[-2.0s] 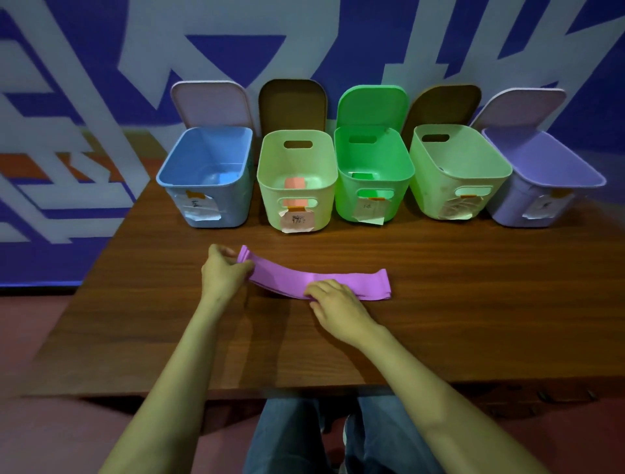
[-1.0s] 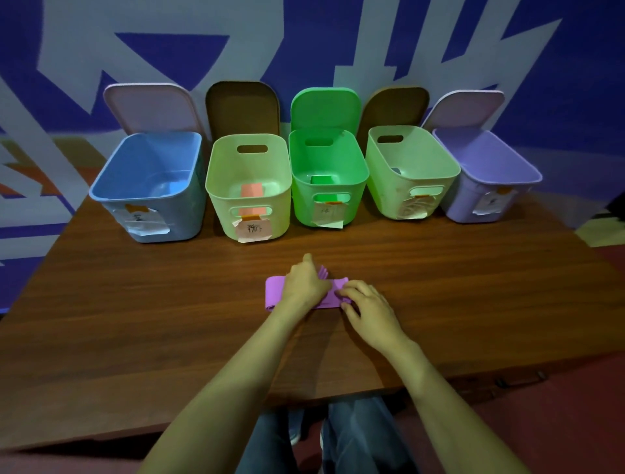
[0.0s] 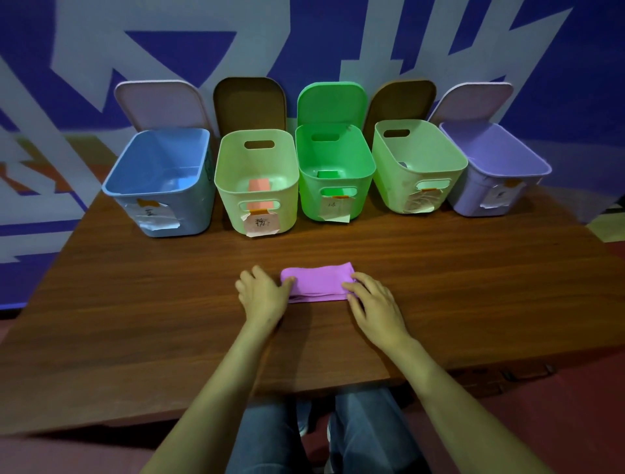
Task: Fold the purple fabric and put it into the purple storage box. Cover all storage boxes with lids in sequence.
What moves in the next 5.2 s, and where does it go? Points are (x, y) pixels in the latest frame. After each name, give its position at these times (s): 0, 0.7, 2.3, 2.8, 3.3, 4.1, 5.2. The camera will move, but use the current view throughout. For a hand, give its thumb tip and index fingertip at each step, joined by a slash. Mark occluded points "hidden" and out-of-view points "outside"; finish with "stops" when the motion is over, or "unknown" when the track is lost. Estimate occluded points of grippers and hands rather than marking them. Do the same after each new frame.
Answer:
purple fabric bands: (317, 282) (335, 272) (486, 149) (458, 180) (462, 178) (469, 186) (469, 186)
left hand: (288, 276)/(263, 274) (325, 261)/(322, 252) (498, 157)/(491, 150) unknown
right hand: (351, 296)/(345, 287) (343, 268)/(341, 232) (498, 136)/(478, 121) (472, 164)/(455, 163) (476, 168)/(465, 156) (535, 143)/(525, 133) (516, 90)/(507, 90)

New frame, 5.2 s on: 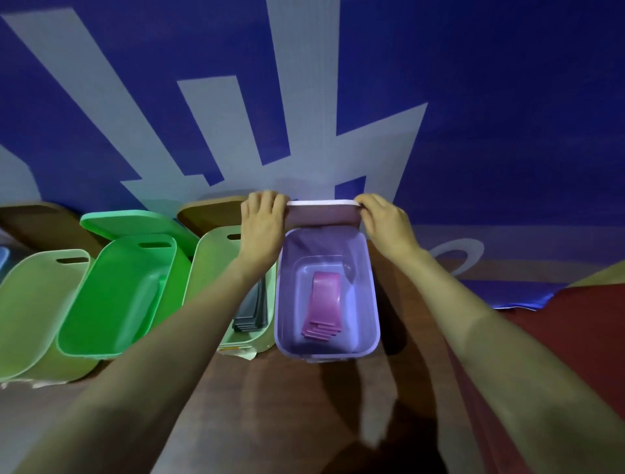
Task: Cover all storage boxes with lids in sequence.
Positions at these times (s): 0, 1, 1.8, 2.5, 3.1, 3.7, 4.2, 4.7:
lavender plastic lid: (323, 212) (338, 252) (350, 272) (353, 279) (346, 278) (341, 273) (342, 271) (346, 271)
left hand: (281, 212)/(280, 203) (301, 289)/(308, 281) (324, 329)/(325, 323) (332, 302)/(323, 276) (311, 305)/(314, 289) (305, 301)/(296, 282) (302, 293)/(309, 288) (311, 286)/(312, 259)
right hand: (365, 208)/(358, 203) (390, 272)/(393, 278) (388, 268)/(396, 266) (399, 293)/(398, 281) (398, 300)/(399, 281) (390, 292)/(390, 274) (390, 292)/(389, 277) (389, 274)/(393, 251)

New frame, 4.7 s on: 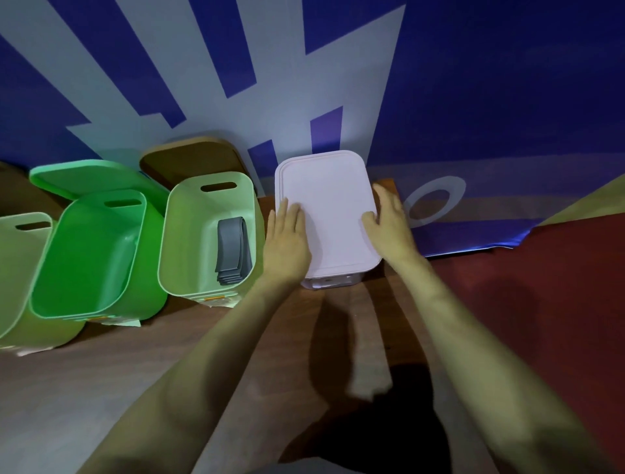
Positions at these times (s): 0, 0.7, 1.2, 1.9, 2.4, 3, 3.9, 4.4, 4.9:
brown lid: (192, 159) (192, 159) (192, 159) (193, 161) (180, 199) (207, 237) (214, 240) (219, 240) (224, 244)
left hand: (292, 229)/(290, 202) (321, 223)/(298, 204) (213, 195)/(219, 180) (142, 154)/(150, 149) (136, 228)/(145, 213) (168, 308)/(180, 297) (196, 275)/(191, 274) (218, 276)/(202, 258) (196, 251)/(182, 230)
right hand: (371, 210)/(374, 187) (332, 188)/(352, 162) (256, 184)/(249, 162) (191, 146)/(191, 139) (184, 213)/(181, 204) (214, 296)/(209, 284) (230, 250)/(232, 243) (232, 230)/(233, 215) (229, 235)/(238, 223)

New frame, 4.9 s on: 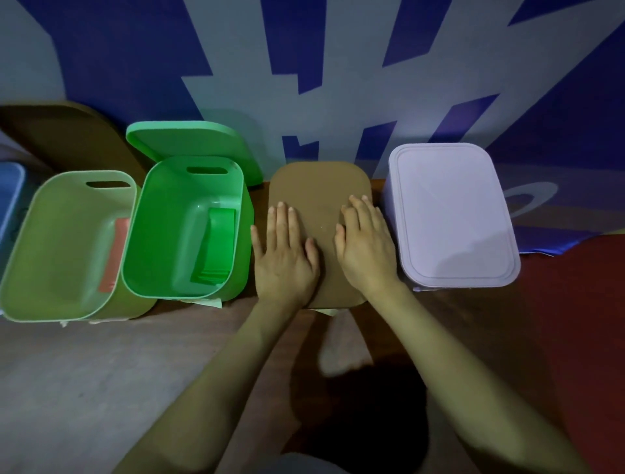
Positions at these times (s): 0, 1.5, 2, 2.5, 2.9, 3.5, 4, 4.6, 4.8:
green plastic lid: (193, 142) (184, 138) (133, 173) (165, 191) (162, 231) (170, 245) (171, 249) (175, 244) (177, 240)
left hand: (307, 240)/(287, 213) (131, 123)/(147, 121) (77, 183)/(89, 167) (108, 224)/(118, 209) (141, 295)/(155, 281) (159, 254)/(163, 232) (171, 259)/(176, 242) (160, 231)/(171, 227) (170, 227)/(174, 212)
right hand: (343, 226)/(348, 213) (205, 131)/(201, 114) (213, 221)/(232, 193) (247, 239)/(248, 223) (219, 238)/(239, 221) (225, 266)/(246, 247) (219, 268)/(232, 234) (203, 220)/(214, 196) (198, 214)/(205, 185)

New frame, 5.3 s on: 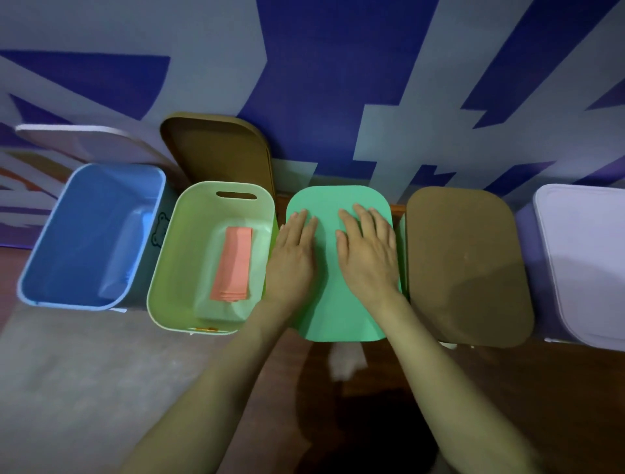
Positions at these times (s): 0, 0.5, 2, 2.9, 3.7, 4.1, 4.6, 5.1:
brown lid: (219, 150) (219, 150) (188, 229) (207, 264) (200, 269) (207, 267) (208, 260) (206, 264)
left hand: (310, 241)/(311, 217) (191, 203)/(206, 184) (112, 223)/(126, 212) (185, 300)/(187, 281) (181, 299)/(178, 285) (186, 285)/(191, 276) (214, 287)/(194, 258) (187, 290)/(194, 268)
right hand: (342, 231)/(346, 212) (268, 178)/(265, 148) (213, 268)/(206, 256) (239, 332)/(233, 316) (231, 313)/(251, 276) (236, 319)/(247, 305) (216, 241)/(222, 212) (230, 236)/(222, 228)

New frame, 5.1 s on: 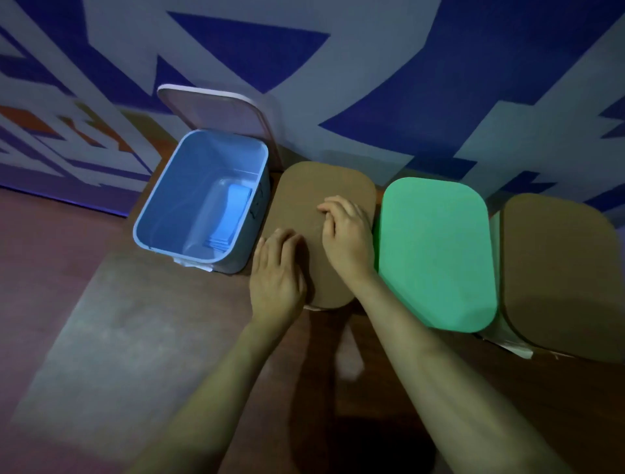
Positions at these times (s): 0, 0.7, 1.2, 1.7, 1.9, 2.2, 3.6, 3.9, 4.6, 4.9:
brown lid: (317, 235) (303, 236) stops
lavender plastic lid: (217, 112) (228, 112) (226, 105) (194, 162) (198, 182) (200, 204) (217, 211) (214, 210) (221, 213) (215, 208)
left hand: (291, 257)/(295, 238) (185, 129)/(188, 94) (174, 77)/(182, 72) (140, 188)/(151, 181) (137, 226)/(150, 216) (130, 246)/(145, 236) (168, 266)/(171, 221) (207, 243)/(194, 224) (190, 227)/(184, 201) (185, 222)/(180, 197)
right hand: (333, 213)/(322, 204) (251, 136)/(249, 96) (239, 89)/(244, 83) (207, 195)/(204, 188) (209, 240)/(199, 229) (220, 268)/(205, 263) (224, 280)/(221, 276) (230, 220)/(230, 212) (217, 185)/(252, 160) (213, 178)/(245, 155)

